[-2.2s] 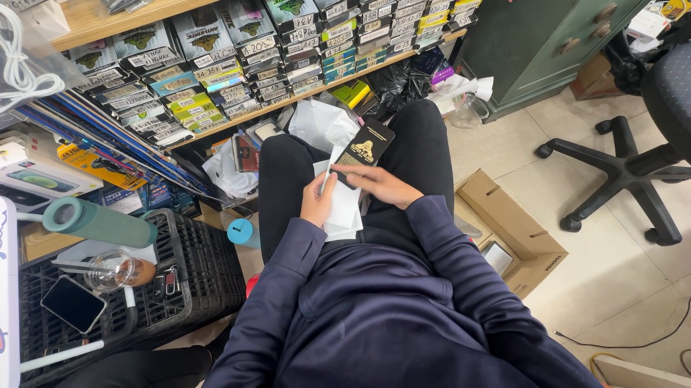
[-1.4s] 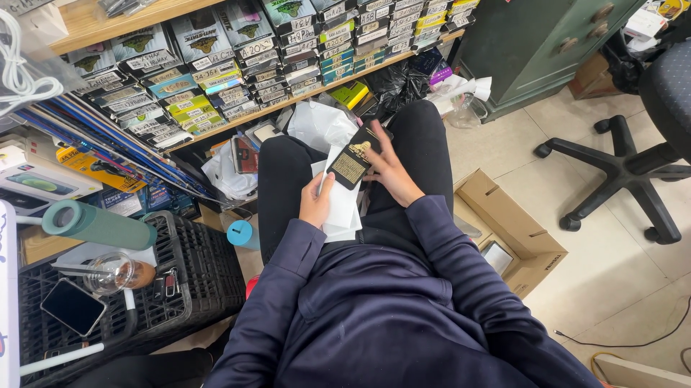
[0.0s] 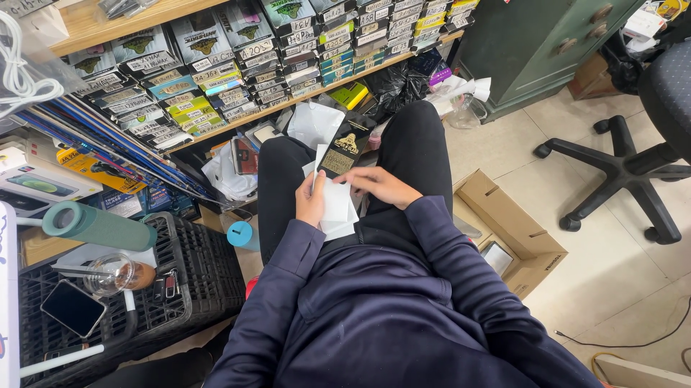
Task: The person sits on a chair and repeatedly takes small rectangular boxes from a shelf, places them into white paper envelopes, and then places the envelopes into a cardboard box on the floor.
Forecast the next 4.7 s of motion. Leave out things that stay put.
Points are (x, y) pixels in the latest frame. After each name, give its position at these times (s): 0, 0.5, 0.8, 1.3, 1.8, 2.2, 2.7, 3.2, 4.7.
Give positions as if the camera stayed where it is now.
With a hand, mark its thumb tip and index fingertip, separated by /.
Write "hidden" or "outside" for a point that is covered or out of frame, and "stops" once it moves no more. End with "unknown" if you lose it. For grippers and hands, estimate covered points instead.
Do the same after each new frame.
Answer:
black screen protector with gold print: (344, 149) (344, 152) (354, 157) (360, 157) (361, 154) (360, 151) (355, 152) (349, 151) (357, 155)
left hand: (327, 171)/(331, 169) (329, 172)/(332, 166) (336, 174)/(339, 168) (340, 175)/(343, 170) (339, 176)/(344, 171) (337, 174)/(341, 169) (334, 174)/(336, 167) (330, 172)/(332, 166) (337, 174)/(342, 169)
right hand: (346, 177)/(336, 180) (342, 185)/(331, 174) (368, 146)/(370, 123) (361, 151)/(357, 133) (356, 159)/(349, 145) (343, 184)/(332, 168) (341, 182)/(331, 166) (348, 168)/(338, 152) (352, 160)/(347, 144)

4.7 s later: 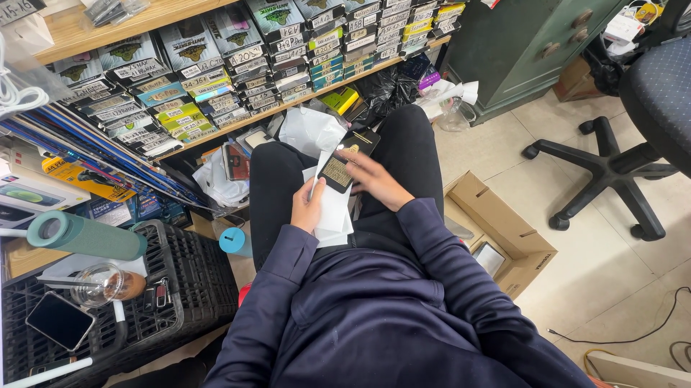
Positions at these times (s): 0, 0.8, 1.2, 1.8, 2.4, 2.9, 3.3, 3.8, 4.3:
right hand: (342, 165)/(337, 149) (347, 159)/(344, 141) (357, 152)/(359, 128) (357, 155)/(363, 127) (348, 159)/(347, 135) (352, 157)/(361, 127) (335, 179)/(326, 178) (339, 183)/(329, 187) (339, 173)/(331, 160)

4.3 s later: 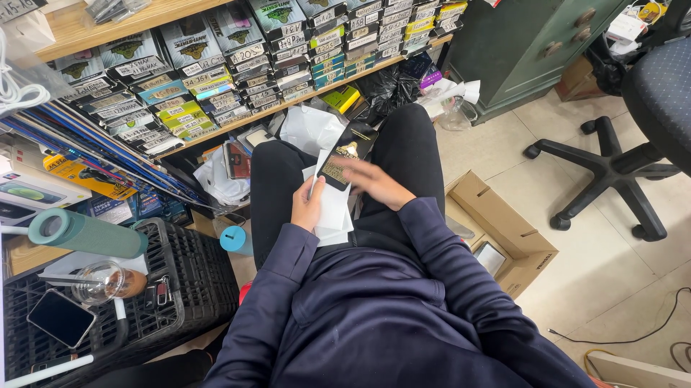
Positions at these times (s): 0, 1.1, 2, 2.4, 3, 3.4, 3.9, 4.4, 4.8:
black screen protector with gold print: (344, 157) (350, 155) (374, 130) (367, 135) (371, 135) (372, 135) (356, 150) (342, 160) hidden
white paper sleeve: (320, 168) (323, 170) (341, 203) (340, 202) (341, 203) (339, 203) (340, 203) (339, 200) (348, 185)
stack of white paper sleeves: (333, 214) (335, 214) (321, 178) (316, 177) (317, 176) (316, 177) (318, 176) (315, 176) (330, 223)
left hand: (327, 176)/(333, 173) (331, 178)/(332, 173) (342, 184)/(342, 190) (338, 182)/(338, 189) (340, 185)/(337, 191) (336, 182)/(337, 188) (338, 182)/(339, 188) (332, 178)/(336, 185) (332, 181)/(334, 183)
right hand: (340, 171)/(332, 159) (354, 158)/(359, 142) (376, 139)/(379, 127) (368, 143)/(371, 129) (370, 139)/(373, 129) (373, 141)/(374, 132) (361, 145)/(358, 134) (350, 169)/(347, 153) (353, 161)/(349, 150)

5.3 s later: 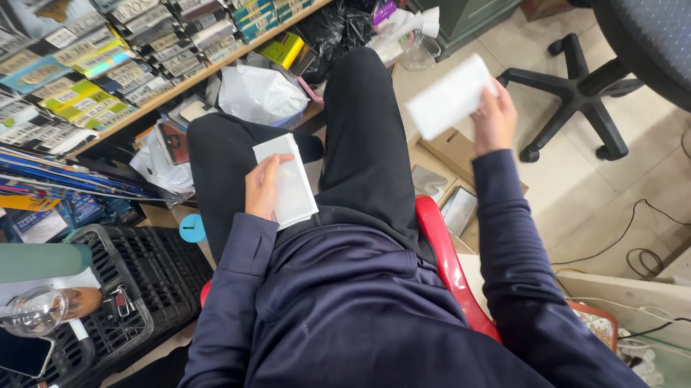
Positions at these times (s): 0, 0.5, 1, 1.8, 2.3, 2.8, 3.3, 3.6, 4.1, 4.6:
white paper sleeve: (450, 97) (462, 205) (458, 216) stops
black screen protector with gold print: hidden hidden hidden hidden hidden hidden (307, 123) (307, 112) (329, 89) (301, 122)
white paper sleeve: (287, 178) (288, 177) (286, 178) (293, 177) (293, 169) (291, 174) (296, 172) (295, 172) (292, 166) (271, 161)
stack of white paper sleeves: (289, 184) (290, 183) (288, 184) (288, 190) (289, 197) (291, 202) (293, 207) (294, 208) (293, 209) (292, 198)
left hand: (279, 157)/(294, 157) (282, 158)/(297, 158) (279, 168)/(287, 150) (290, 161)/(273, 139) (283, 157)/(289, 154) (299, 165)/(298, 166) (304, 168)/(301, 176) (299, 165)/(298, 174) (288, 159)/(292, 168) (283, 154)/(292, 165)
right hand: (481, 87)/(487, 77) (473, 203)/(469, 197) (456, 182)/(462, 172) (299, 137)/(294, 123) (302, 118)/(296, 124) (292, 140)/(293, 144) (307, 113)/(306, 120) (305, 105)/(303, 113) (340, 83)/(333, 91) (307, 112)/(307, 116)

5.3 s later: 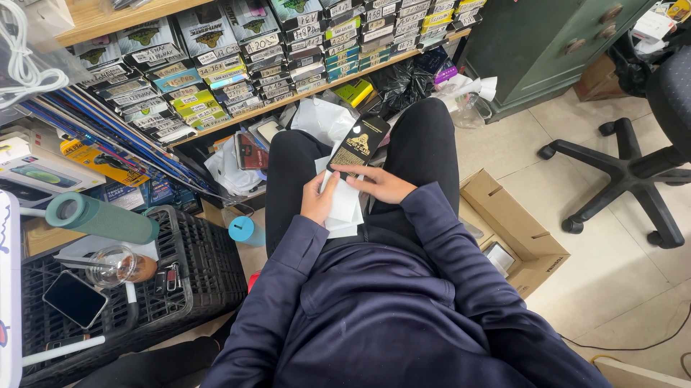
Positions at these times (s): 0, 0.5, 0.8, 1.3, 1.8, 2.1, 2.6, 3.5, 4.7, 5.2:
left hand: (342, 169)/(346, 181) (345, 172)/(348, 180) (349, 174)/(351, 179) (348, 173)/(352, 178) (347, 171)/(350, 178) (342, 170)/(345, 179) (341, 170)/(344, 175) (333, 168)/(336, 169) (337, 171)/(340, 173) (344, 171)/(348, 177)
right hand: (344, 178)/(332, 168) (343, 180)/(333, 164) (370, 143)/(375, 118) (370, 142)/(376, 116) (368, 145)/(375, 119) (344, 175)/(334, 166) (347, 173)/(336, 164) (351, 168)/(338, 159) (343, 181)/(331, 165) (350, 168)/(343, 149)

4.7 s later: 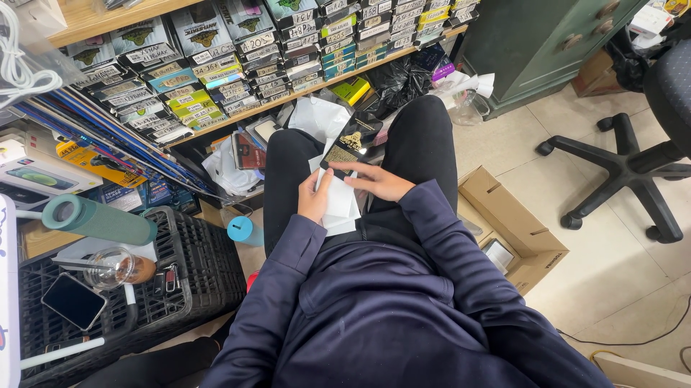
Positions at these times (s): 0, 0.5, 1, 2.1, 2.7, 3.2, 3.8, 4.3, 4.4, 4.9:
right hand: (340, 180)/(328, 164) (348, 167)/(341, 148) (352, 160)/(350, 140) (346, 168)/(341, 144) (343, 182)/(331, 167) (340, 176)/(330, 163) (343, 179)/(330, 175) (367, 144)/(378, 117) (351, 160)/(346, 141) (361, 149)/(369, 119)

